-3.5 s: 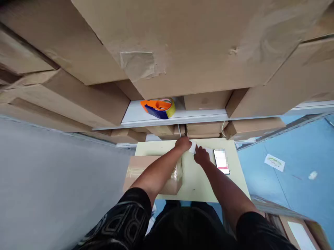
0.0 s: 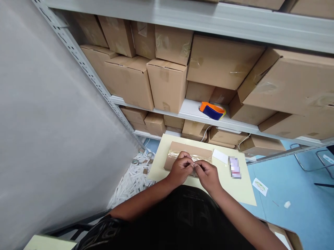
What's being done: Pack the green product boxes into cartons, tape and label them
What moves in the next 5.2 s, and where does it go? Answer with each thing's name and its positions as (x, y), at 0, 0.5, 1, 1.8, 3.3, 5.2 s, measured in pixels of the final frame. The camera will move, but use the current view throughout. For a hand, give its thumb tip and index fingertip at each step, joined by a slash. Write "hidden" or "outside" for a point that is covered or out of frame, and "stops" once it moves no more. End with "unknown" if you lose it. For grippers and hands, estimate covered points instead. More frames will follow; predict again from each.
white shipping label: (194, 165) (196, 160) (203, 150) (191, 162) (183, 152) (267, 180)
taped brown carton: (188, 158) (188, 158) (188, 158) (188, 158) (186, 157) (264, 183)
left hand: (194, 165)/(193, 168) (153, 166)/(153, 168) unknown
right hand: (195, 165)/(193, 167) (206, 155)/(205, 158) (211, 154)/(210, 154) (198, 162)/(197, 160) (208, 170)/(208, 163) unknown

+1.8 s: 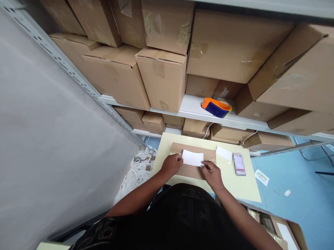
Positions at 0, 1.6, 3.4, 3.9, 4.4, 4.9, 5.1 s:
white shipping label: (193, 158) (185, 149) (269, 173) stops
taped brown carton: (192, 162) (188, 156) (267, 176) stops
left hand: (182, 159)/(181, 164) (173, 165)/(170, 158) (333, 219)/(323, 214) (303, 211)/(292, 209) (260, 243)/(252, 240) (179, 244)/(179, 242) (152, 245)/(155, 241)
right hand: (203, 166)/(201, 163) (212, 172)/(213, 164) unknown

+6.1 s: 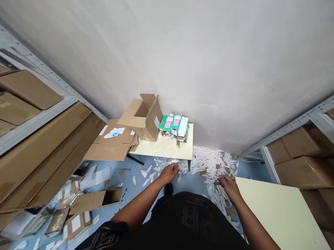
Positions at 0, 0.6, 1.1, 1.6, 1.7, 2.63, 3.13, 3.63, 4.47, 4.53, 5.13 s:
green product box: (169, 123) (169, 123) (165, 120) (164, 121) (162, 120) (191, 166) (287, 243) (302, 249) (320, 249) (318, 249) outside
pink bottle: hidden hidden hidden hidden hidden hidden hidden hidden (322, 249) (321, 249) outside
left hand: (179, 168)/(179, 168) (162, 133)/(161, 128) (168, 130)/(165, 123) (164, 122)/(160, 119) (162, 121)/(159, 119) (189, 162)/(195, 164) (253, 228)/(253, 215) outside/(313, 249) (324, 242)/outside (323, 239)/outside outside/(312, 249)
right hand: (220, 177)/(218, 178) (181, 164)/(182, 166) (191, 166)/(192, 169) (194, 152)/(194, 154) (191, 150)/(191, 152) (200, 172)/(201, 159) (270, 237)/(289, 245) (276, 240)/(295, 249) outside outside (290, 243)/outside

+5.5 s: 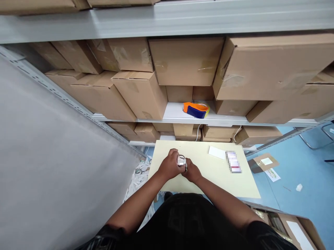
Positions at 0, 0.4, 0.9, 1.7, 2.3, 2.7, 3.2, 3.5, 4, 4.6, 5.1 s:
green product box: (183, 166) (162, 158) (162, 158) (162, 158) (162, 158) (162, 158) (162, 158) (165, 159) (170, 163) (176, 171) (180, 171)
pink bottle: (181, 161) (158, 151) (179, 158) (186, 161) (188, 159) (177, 171) (165, 168) (177, 169) (190, 168) (178, 160) (178, 168)
left hand: (183, 166)/(181, 156) (144, 147)/(145, 138) (169, 150)/(169, 145) (186, 157)/(185, 149) (190, 156)/(185, 151) (179, 173)/(181, 157) (167, 169)/(174, 161) unknown
right hand: (183, 171)/(184, 162) (189, 168)/(191, 158) (187, 171)/(191, 157) (195, 172)/(190, 165) (190, 175)/(194, 160) (180, 160)/(181, 149) (168, 159)/(172, 150) (180, 160)/(186, 153) (196, 161)/(200, 153) (182, 161)/(186, 149) (182, 177)/(181, 162)

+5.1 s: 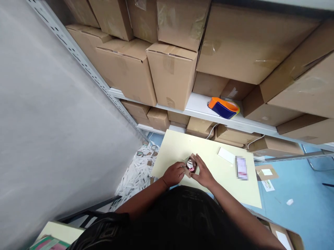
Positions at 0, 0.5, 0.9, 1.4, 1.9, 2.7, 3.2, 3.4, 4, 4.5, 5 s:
green product box: (191, 167) (192, 167) (189, 167) (186, 165) (188, 162) (179, 144) (174, 135) stops
pink bottle: (192, 165) hidden hidden hidden (189, 159) (179, 141) (175, 132) (175, 132) hidden hidden hidden
orange and blue tape dispenser: (223, 108) (223, 108) (223, 108) (223, 108) (223, 108) (223, 108) (223, 108) (223, 108) (223, 108) (222, 108) (219, 139)
left hand: (183, 172)/(186, 173) (188, 168)/(188, 157) (185, 167)/(188, 166) (187, 173)/(184, 159) (185, 170)/(183, 156) unknown
right hand: (192, 173)/(193, 158) (195, 173)/(198, 161) (191, 173)/(189, 168) (194, 166)/(194, 158) (187, 171)/(189, 160) (177, 144)/(180, 138) (213, 154)/(213, 151) (215, 157)/(215, 154) (216, 169)/(213, 167) (227, 114)/(232, 105) (223, 150)/(226, 138)

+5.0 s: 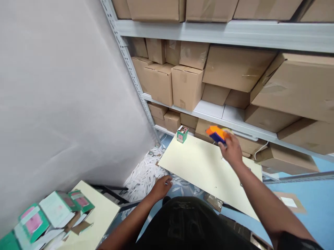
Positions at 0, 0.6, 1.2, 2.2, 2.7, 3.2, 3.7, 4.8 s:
orange and blue tape dispenser: (219, 135) (208, 173) (209, 174) (209, 174) hidden hidden hidden hidden
left hand: (171, 184)/(173, 180) (169, 182)/(171, 180) (167, 186)/(168, 183) outside outside unknown
right hand: (220, 143)/(223, 134) (207, 179)/(208, 178) (210, 187)/(210, 184) outside/(149, 242) outside outside outside unknown

